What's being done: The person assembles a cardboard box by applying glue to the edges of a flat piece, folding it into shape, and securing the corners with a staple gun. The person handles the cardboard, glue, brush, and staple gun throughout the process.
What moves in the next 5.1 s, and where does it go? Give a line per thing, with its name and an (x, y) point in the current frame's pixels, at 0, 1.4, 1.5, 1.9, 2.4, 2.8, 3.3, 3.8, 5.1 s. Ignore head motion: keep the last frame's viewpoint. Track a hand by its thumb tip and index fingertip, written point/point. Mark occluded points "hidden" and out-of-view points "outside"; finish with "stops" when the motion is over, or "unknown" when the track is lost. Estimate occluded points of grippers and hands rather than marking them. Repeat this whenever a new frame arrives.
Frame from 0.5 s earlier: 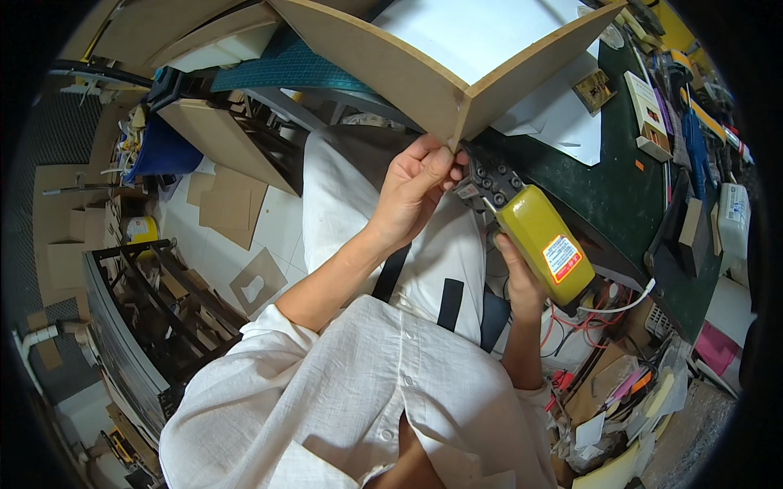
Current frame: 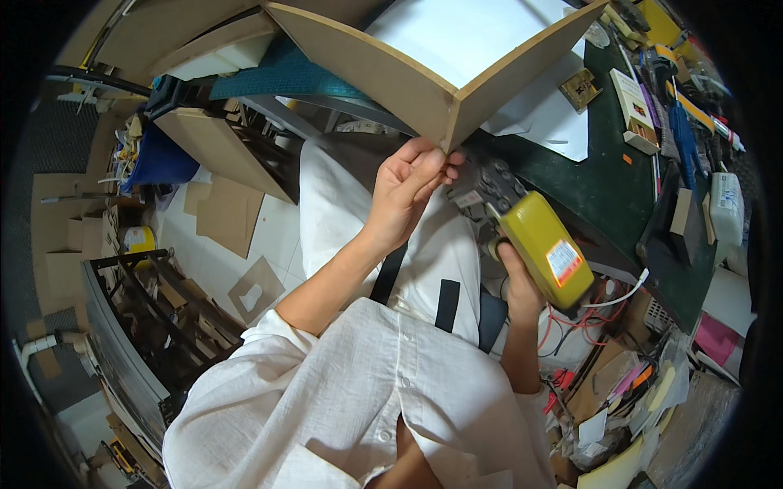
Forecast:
yellow and black staple gun: (533, 237) (689, 292) (691, 288) (701, 315) stops
three-sided cardboard box frame: (450, 83) (422, 77) (422, 75) (418, 68) (426, 69) hidden (484, 7) (469, 23) outside
left hand: (436, 156)/(446, 145) (318, 88)/(300, 61) (315, 90)/(302, 51) (336, 131)/(296, 17) (333, 119)/(309, 46) unknown
right hand: (489, 249)/(514, 227) (680, 312)/(703, 294) (680, 308)/(703, 289) (585, 238)/(674, 161) (491, 188)/(581, 97) unknown

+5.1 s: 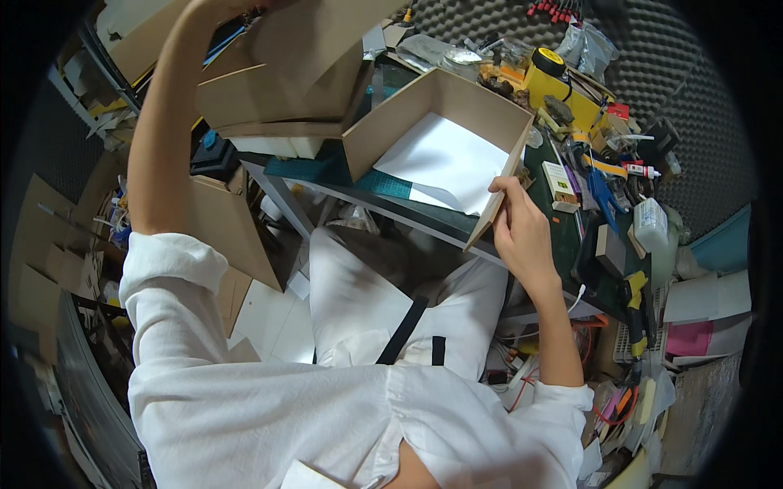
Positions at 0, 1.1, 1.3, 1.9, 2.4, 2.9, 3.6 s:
three-sided cardboard box frame: (447, 134) (456, 133) (453, 134) (454, 131) (451, 130) (463, 135) (485, 140)
flat cardboard panel: (324, 37) (427, 185) (425, 190) (418, 192) (413, 191) (402, 182) (406, 180)
left hand: outside (426, 176)/(443, 174) (430, 180)/(449, 177) (425, 187)/(430, 174) (420, 194)/(418, 176) (422, 196)/(426, 172) (441, 216)/(461, 200)
right hand: (509, 208)/(501, 189) (504, 200)/(500, 186) (504, 210)/(500, 191) (463, 236)/(496, 190) (444, 238)/(480, 205) (436, 237)/(473, 205) (610, 249)/(645, 244)

